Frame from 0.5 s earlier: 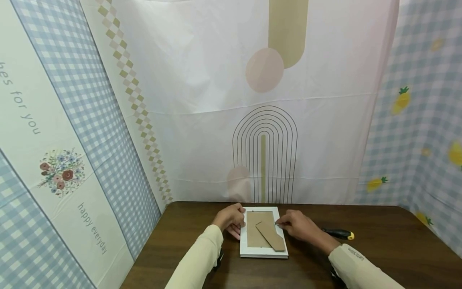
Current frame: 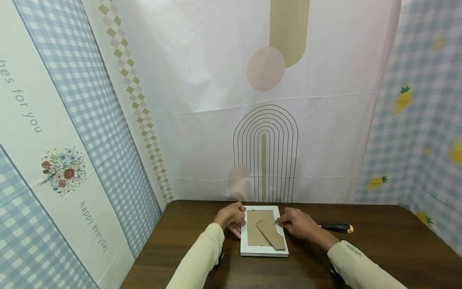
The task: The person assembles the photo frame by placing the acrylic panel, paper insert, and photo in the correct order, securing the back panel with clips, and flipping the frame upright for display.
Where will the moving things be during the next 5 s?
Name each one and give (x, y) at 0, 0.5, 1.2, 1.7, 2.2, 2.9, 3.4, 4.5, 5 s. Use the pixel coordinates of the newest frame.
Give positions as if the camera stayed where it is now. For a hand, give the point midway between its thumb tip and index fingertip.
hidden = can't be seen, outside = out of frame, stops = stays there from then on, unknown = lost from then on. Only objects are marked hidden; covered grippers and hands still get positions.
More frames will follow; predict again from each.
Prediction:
screwdriver with black and yellow handle: (328, 227) (319, 215) (301, 201) hidden hidden (309, 206) (317, 213) (291, 196) (284, 185)

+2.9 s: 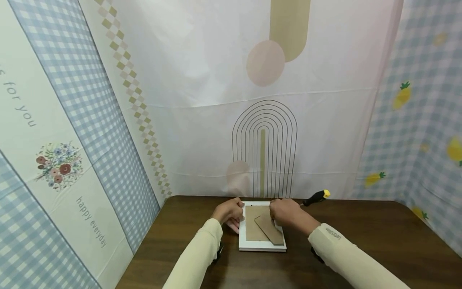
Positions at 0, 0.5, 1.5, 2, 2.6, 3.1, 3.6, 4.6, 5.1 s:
screwdriver with black and yellow handle: (307, 202) (315, 209) (289, 192) (283, 181) (267, 176) (286, 186) (290, 197) (296, 207) (295, 208)
right hand: (279, 217) (274, 215) (257, 204) (257, 203) (251, 197) (257, 202) (258, 204) (255, 205) (258, 208)

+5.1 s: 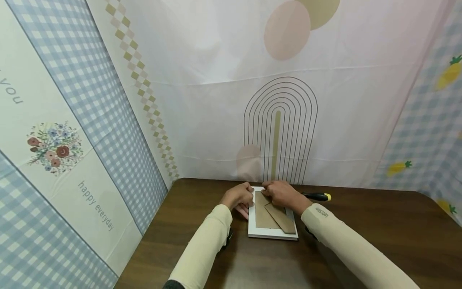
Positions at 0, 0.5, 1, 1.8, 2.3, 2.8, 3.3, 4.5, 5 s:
screwdriver with black and yellow handle: (308, 196) (307, 197) (305, 194) (304, 193) (303, 201) (301, 202) (296, 199) (291, 197) (306, 204)
right hand: (269, 195) (269, 196) (269, 195) (270, 202) (261, 211) (263, 211) (263, 210) (262, 213) (265, 214)

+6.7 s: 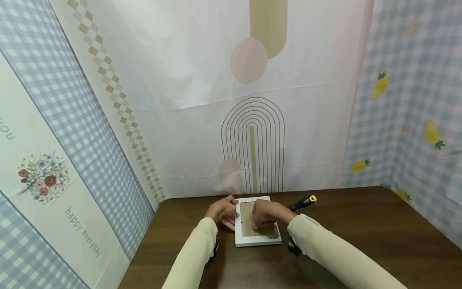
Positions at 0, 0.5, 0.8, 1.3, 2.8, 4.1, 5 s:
screwdriver with black and yellow handle: (294, 208) (296, 208) (296, 209) (295, 210) (273, 198) (263, 190) (261, 192)

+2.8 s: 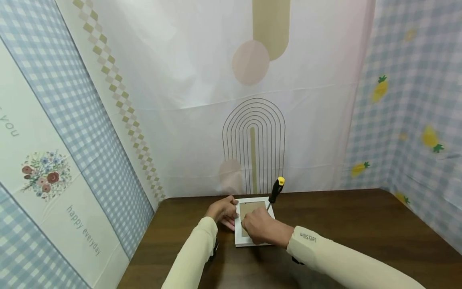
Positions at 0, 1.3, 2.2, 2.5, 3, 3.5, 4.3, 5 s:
screwdriver with black and yellow handle: (272, 199) (262, 191) (260, 194) (264, 194) (281, 190) (307, 197) (345, 213) hidden
right hand: (255, 232) (256, 227) (257, 231) (259, 232) (260, 221) (269, 210) (286, 202) (296, 200)

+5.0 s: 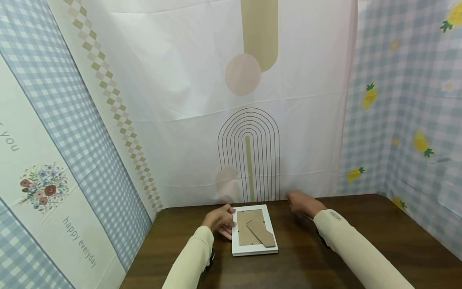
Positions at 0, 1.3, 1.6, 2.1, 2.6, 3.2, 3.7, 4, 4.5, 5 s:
left hand: (237, 219) (237, 218) (237, 218) (237, 218) (237, 217) (237, 217) (233, 219) (233, 226) (236, 240) (239, 249)
right hand: (293, 206) (307, 208) (309, 210) (311, 214) (312, 214) (311, 210) (297, 206) (287, 202) (269, 200) (263, 208)

